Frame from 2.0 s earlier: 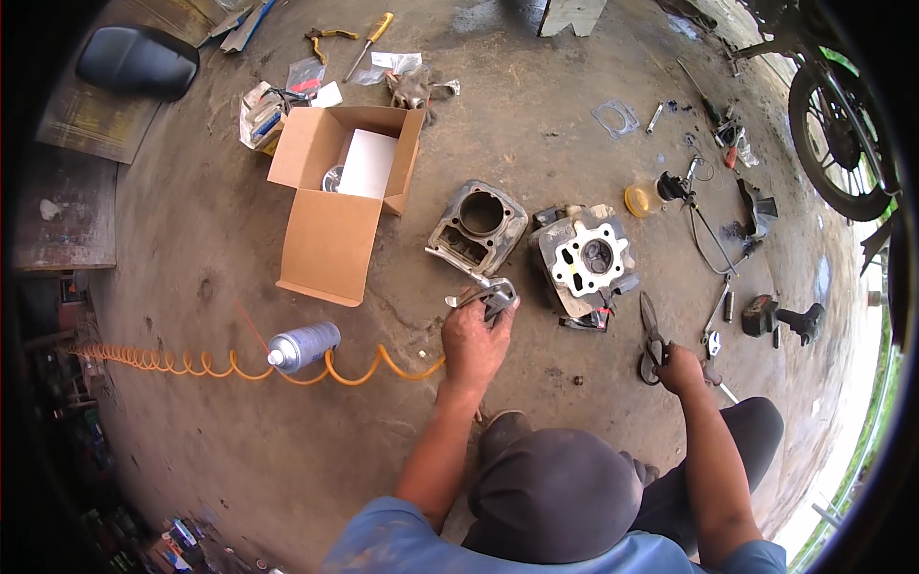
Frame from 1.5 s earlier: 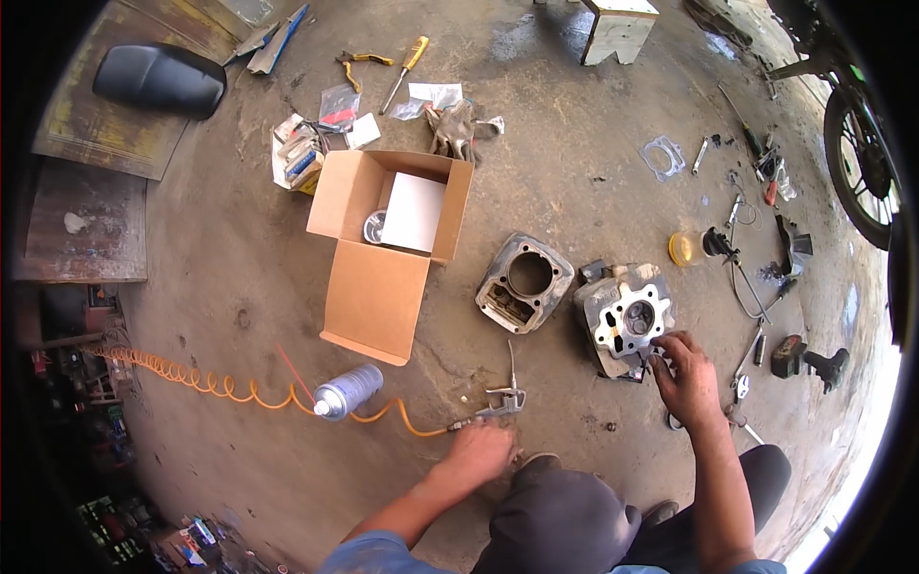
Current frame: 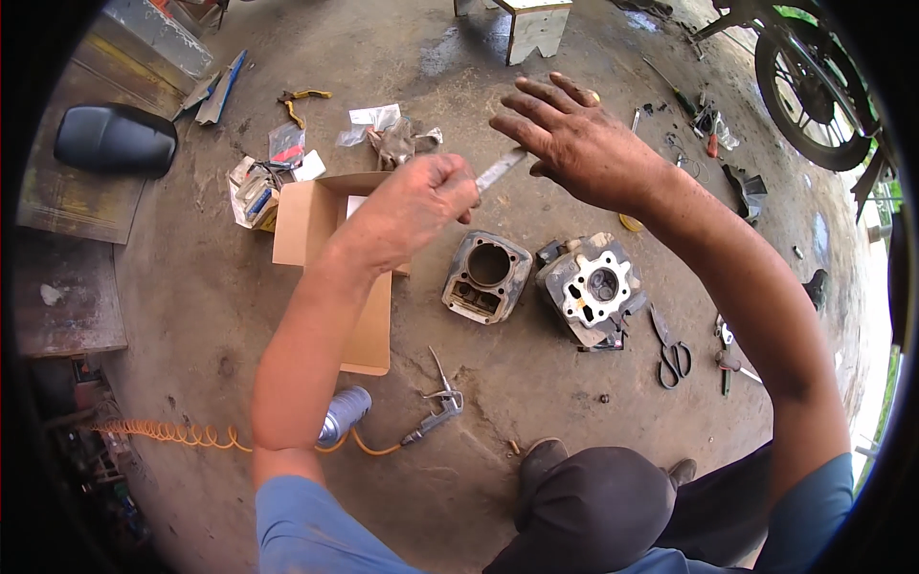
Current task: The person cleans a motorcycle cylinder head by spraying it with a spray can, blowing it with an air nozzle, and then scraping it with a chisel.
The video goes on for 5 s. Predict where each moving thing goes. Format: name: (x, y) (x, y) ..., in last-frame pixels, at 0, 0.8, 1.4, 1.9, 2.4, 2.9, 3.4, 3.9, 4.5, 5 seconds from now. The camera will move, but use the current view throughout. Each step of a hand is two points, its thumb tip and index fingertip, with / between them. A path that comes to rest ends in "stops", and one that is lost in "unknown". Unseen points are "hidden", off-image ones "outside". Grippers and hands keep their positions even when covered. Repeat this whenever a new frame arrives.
yellow-handled chisel: (528, 143) (725, 345) (647, 435) (673, 406) (705, 384) (673, 338) (623, 294) (616, 295) stops
dirty grey work glove: (392, 145) (368, 107) (622, 413) (551, 415) (555, 446) (566, 421) stops
left hand: (470, 186)/(473, 201) (346, 88)/(336, 101) (620, 395)/(610, 395) (506, 370)/(524, 394) (534, 399)/(526, 411) (484, 385)/(472, 373) (595, 333)/(551, 271) stops
right hand: (535, 156)/(503, 120) (731, 358)/(717, 363) (657, 451)/(644, 443) (693, 429)/(684, 408) (720, 394)/(698, 400) (681, 362)/(678, 343) (637, 310)/(638, 307) (633, 314)/(635, 310) (636, 318)/(637, 307) (625, 314)/(631, 308)

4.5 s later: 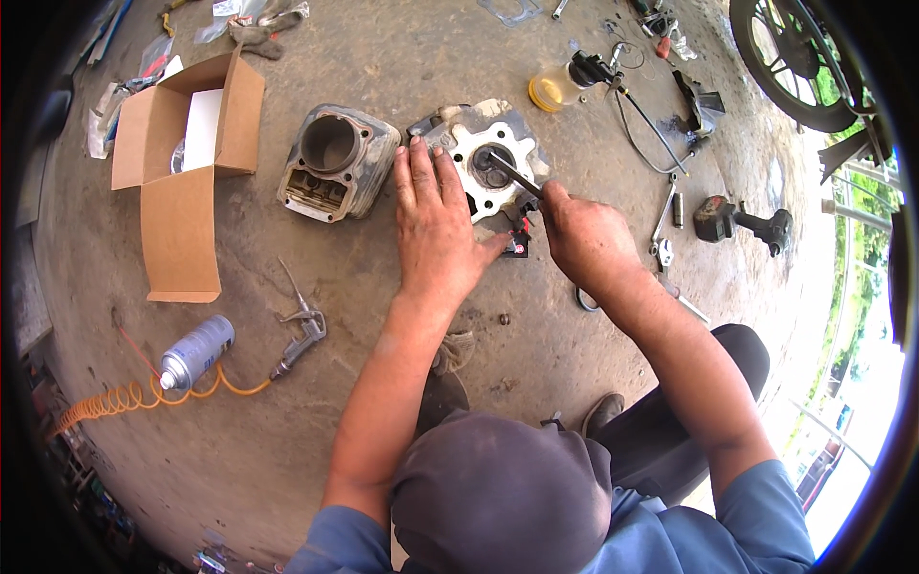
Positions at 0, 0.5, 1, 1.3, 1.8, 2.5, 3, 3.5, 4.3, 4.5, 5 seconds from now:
yellow-handled chisel: (531, 187) (531, 191) (535, 216) (534, 227) (528, 239) (530, 231) (529, 227) (528, 224) stops
left hand: (500, 233)/(439, 148) (503, 231)/(440, 147) (499, 233)/(440, 148) (498, 233)/(439, 145) (501, 227)/(439, 141) (509, 216)/(445, 141) (500, 210)/(449, 137) (501, 204)/(449, 136) (517, 214)/(450, 136) stops
right hand: (556, 218)/(557, 205) (539, 212)/(550, 206) (531, 219)/(543, 221) (524, 223)/(530, 226) (511, 225)/(510, 242) (511, 215)/(515, 239) (508, 200)/(509, 231) (508, 200)/(514, 230) (522, 207)/(524, 231) stops

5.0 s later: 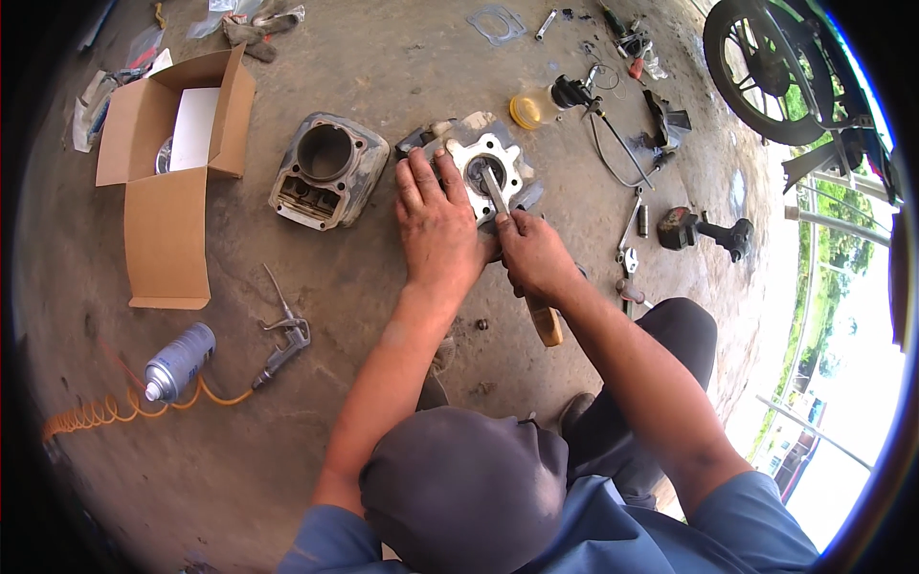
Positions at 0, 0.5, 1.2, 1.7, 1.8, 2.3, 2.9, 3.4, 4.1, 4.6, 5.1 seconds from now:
yellow-handled chisel: (510, 232) (536, 213) (516, 193) (512, 194) (514, 190) (527, 199) (560, 216) (558, 205) (555, 213) stops
right hand: (497, 220)/(498, 238) (537, 235)/(538, 221) (555, 202)/(518, 185) (549, 201)/(523, 187) (549, 197)/(534, 185) (557, 216)/(544, 199) (626, 252)/(578, 209) (626, 258)/(584, 213) (615, 255)/(586, 220) (609, 253)/(582, 218) (609, 254)/(579, 213)

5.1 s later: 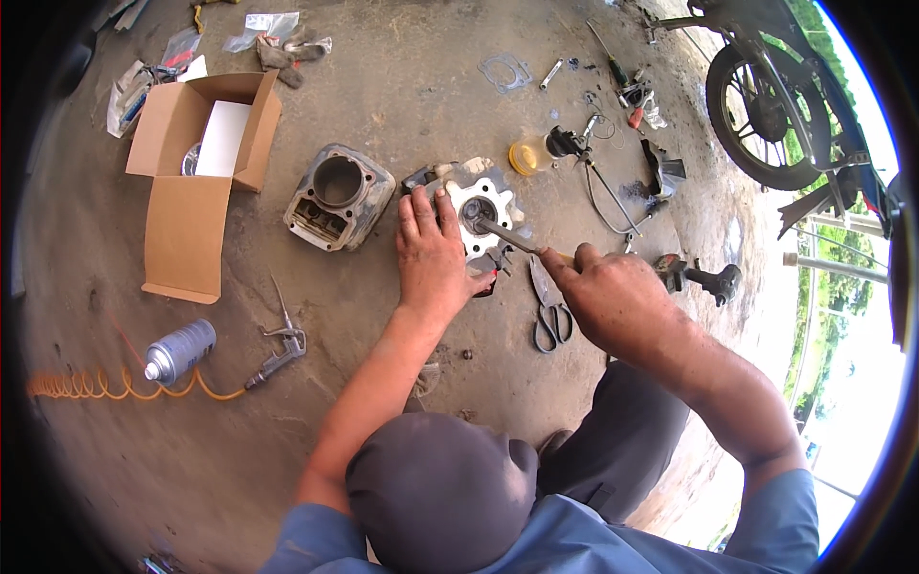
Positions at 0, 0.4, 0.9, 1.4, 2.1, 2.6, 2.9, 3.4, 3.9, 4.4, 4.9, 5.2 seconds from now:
right hand: (586, 292)/(561, 255) (584, 299)/(563, 265) (577, 299)/(554, 261) (582, 307)/(558, 270) (581, 300)/(558, 265) (574, 312)/(550, 270) (573, 309)/(551, 264) (566, 303)/(547, 265) (575, 313)/(553, 268) (576, 293)/(553, 259) (585, 299)/(564, 267) (581, 301)/(559, 269)

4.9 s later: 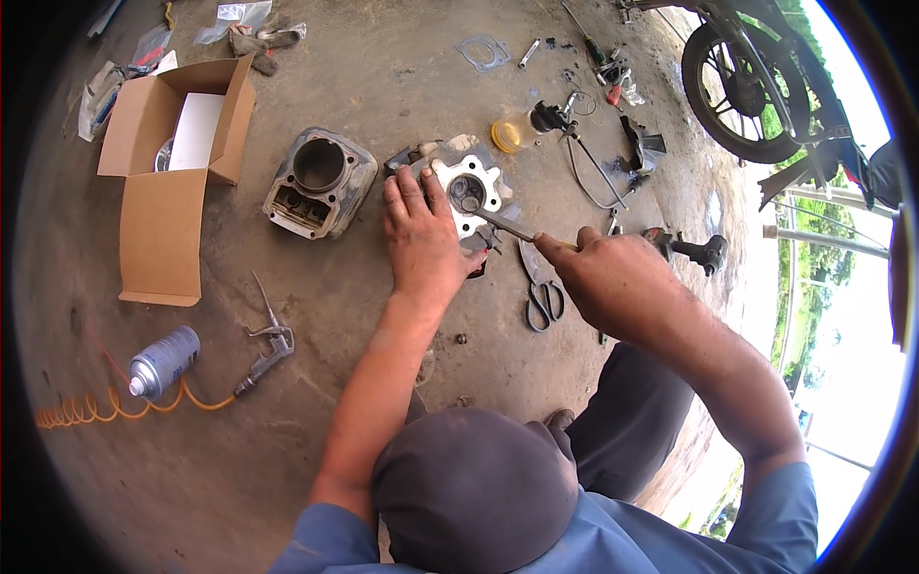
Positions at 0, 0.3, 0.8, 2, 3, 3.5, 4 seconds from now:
yellow-handled chisel: (530, 237) (525, 232) (522, 226) (518, 234) (521, 238) (523, 241) (509, 225)
right hand: (582, 271)/(558, 240) (579, 274)/(553, 242) (574, 266)/(546, 234) (564, 268)/(534, 234) (570, 277)/(538, 239) (568, 276)/(536, 238) (555, 260)/(524, 228)

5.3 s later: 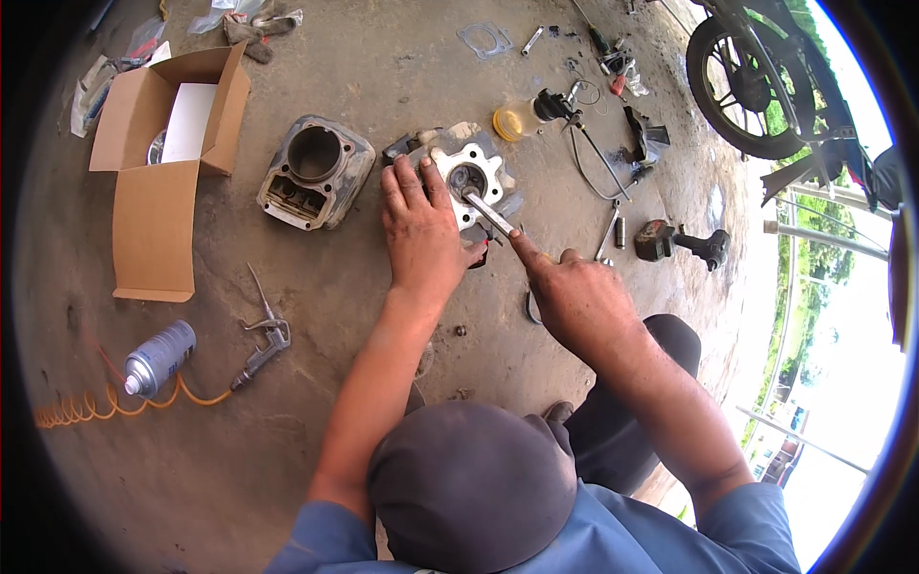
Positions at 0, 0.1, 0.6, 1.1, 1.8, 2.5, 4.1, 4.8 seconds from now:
metal air blow gun: (274, 333) (274, 333) (274, 333) (274, 333) (274, 333) (274, 333) (274, 333) (327, 366)
yellow-handled chisel: (511, 234) (511, 234) (521, 227) (522, 229) (513, 227) (511, 230) (518, 324) (566, 360)
left hand: (476, 242)/(423, 162) (473, 241)/(421, 162) (475, 240)/(421, 161) (474, 237)/(421, 161) (474, 244)/(420, 168) (472, 241)/(421, 162) (340, 331)/(316, 301) (345, 374)/(322, 364)
right hand: (558, 286)/(526, 236) (558, 289)/(528, 237) (567, 276)/(535, 224) (565, 269)/(529, 222) (561, 284)/(521, 232) (566, 277)/(523, 234) (522, 355)/(521, 323) (589, 379)/(604, 319)

